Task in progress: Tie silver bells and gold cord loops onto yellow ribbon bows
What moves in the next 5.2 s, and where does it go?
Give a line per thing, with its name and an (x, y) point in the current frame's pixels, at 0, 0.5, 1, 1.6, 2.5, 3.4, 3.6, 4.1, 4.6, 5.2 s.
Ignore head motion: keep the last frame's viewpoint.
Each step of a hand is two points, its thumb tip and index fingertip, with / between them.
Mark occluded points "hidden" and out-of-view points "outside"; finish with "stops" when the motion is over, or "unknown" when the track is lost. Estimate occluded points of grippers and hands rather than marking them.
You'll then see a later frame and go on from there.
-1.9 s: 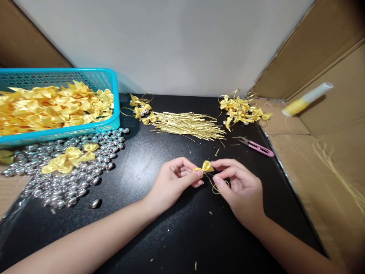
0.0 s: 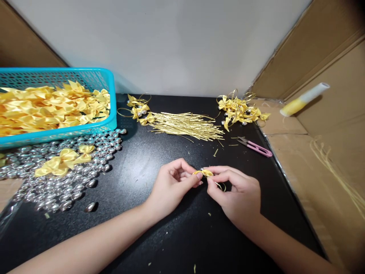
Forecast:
gold cord: (221, 186) (219, 187) (218, 186) (218, 186) hidden (212, 185) (212, 185) (211, 184) (211, 184) (209, 186)
right hand: (210, 177)/(209, 186) (211, 176)/(210, 186) (211, 176)/(209, 186) (211, 176)/(209, 184) (207, 176)/(201, 177) (211, 174)/(200, 175) (211, 174)/(200, 175) (210, 174)/(202, 177) (211, 173)/(202, 175) (208, 176)/(199, 176)

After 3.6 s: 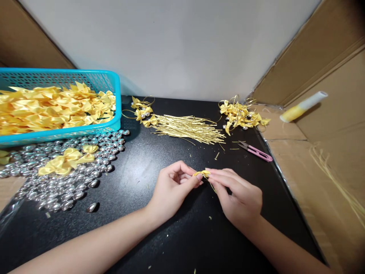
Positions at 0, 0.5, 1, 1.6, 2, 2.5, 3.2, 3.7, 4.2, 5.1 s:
yellow ribbon bow with silver bell: (202, 174) (202, 173) (202, 173) (201, 173) (204, 173) (207, 181) (202, 178) (196, 158) (201, 163) (205, 187)
gold cord: (214, 188) (213, 187) (213, 187) (211, 189) (209, 190) (207, 192) (224, 196) (234, 71) (239, 87) (243, 102)
sewing needle: hidden hidden hidden hidden hidden (202, 170) (255, 63) hidden outside outside
left hand: (205, 177)/(195, 179) (204, 176)/(195, 180) (204, 176)/(195, 179) (204, 177)/(196, 181) (203, 179)/(198, 183) (204, 186)/(202, 192) (200, 180)/(203, 184) (191, 161)/(190, 166) (202, 167)/(203, 160) (213, 198)/(208, 182)
right hand: (213, 177)/(203, 178) (212, 177)/(204, 179) (213, 176)/(204, 178) (210, 179)/(201, 179) (207, 181)/(202, 176) (206, 184)/(210, 185) (201, 177)/(204, 175) unknown

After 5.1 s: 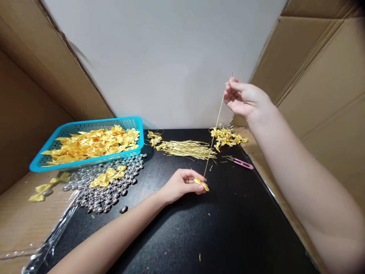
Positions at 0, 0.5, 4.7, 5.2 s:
gold cord: (215, 131) (216, 138) hidden (209, 128)
sewing needle: (232, 77) (235, 94) hidden (215, 49)
left hand: (206, 189)/(204, 183) (203, 184)/(200, 183) (215, 182)/(212, 147) (197, 155)/(225, 177)
right hand: (223, 81)/(228, 83) (231, 97)/(236, 96) unknown

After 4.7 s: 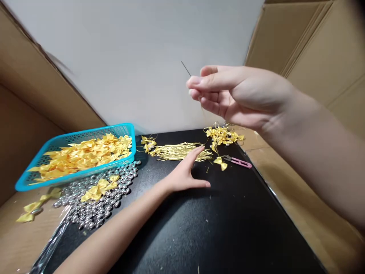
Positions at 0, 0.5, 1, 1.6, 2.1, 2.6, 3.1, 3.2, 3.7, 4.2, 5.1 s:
yellow ribbon bow with silver bell: hidden (191, 193) (210, 211) (204, 198) (196, 210) (198, 219) (198, 223) (198, 224) (200, 220) (197, 214) (197, 213)
gold cord: hidden (196, 130) (215, 146) (212, 150) (206, 170) (208, 176) (208, 182) (208, 182) (208, 178) (206, 173) (206, 173)
left hand: (210, 186)/(206, 148) (188, 160)/(220, 180) (192, 176)/(228, 195) (203, 195)/(217, 184) (197, 200)/(201, 182) (200, 209)/(209, 200) (202, 217)/(204, 194) (201, 217)/(204, 193) (199, 217)/(202, 190) (196, 211)/(199, 189) (199, 216)/(199, 190)

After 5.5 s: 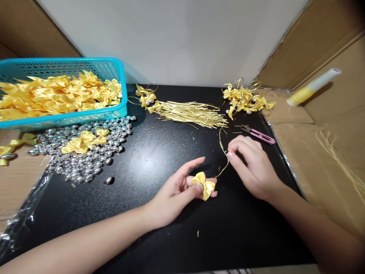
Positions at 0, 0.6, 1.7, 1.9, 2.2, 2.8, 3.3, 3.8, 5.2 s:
yellow ribbon bow with silver bell: (204, 185) (202, 186) (200, 189) (201, 191) (203, 194) (193, 187) (190, 183) (193, 184) (187, 160)
gold cord: (226, 155) (221, 143) (226, 154) (226, 154) (228, 154) (239, 161) (254, 158) (257, 155) (227, 146)
sewing needle: hidden hidden hidden hidden hidden (282, 122) (305, 124) (304, 121) hidden
left hand: (204, 185)/(206, 160) (203, 185)/(205, 160) (202, 178)/(208, 174) (204, 184)/(211, 174) (210, 196)/(210, 185) (200, 187)/(196, 183) (198, 180)/(193, 177) (201, 185)/(197, 181) (192, 179)/(194, 164)
right hand: (227, 154)/(230, 163) (210, 186)/(210, 191) (213, 183)/(234, 189) (215, 180)/(238, 186) (215, 176)/(240, 184) (302, 123)/(299, 142) (332, 128)/(324, 137) (325, 105)/(338, 117) (274, 125)/(282, 116)

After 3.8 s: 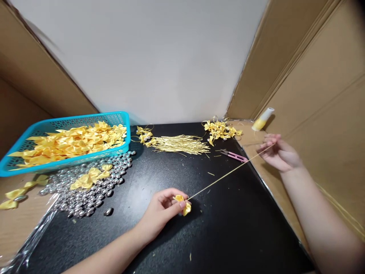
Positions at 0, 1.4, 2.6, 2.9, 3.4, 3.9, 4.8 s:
yellow ribbon bow with silver bell: (183, 204) (178, 185) (180, 185) stops
gold cord: (229, 173) (210, 169) (211, 171) stops
left hand: (189, 203)/(187, 202) (184, 202)/(185, 187) (184, 204)/(187, 189) (183, 204)/(187, 192) (182, 203)/(186, 193) (180, 201)/(187, 193) (180, 199)/(187, 194)
right hand: (266, 133)/(273, 140) (243, 148)/(245, 141) (245, 148)/(243, 145) (239, 146)/(238, 146) (238, 148)/(237, 145) (239, 145)/(240, 143) (242, 144)/(244, 143)

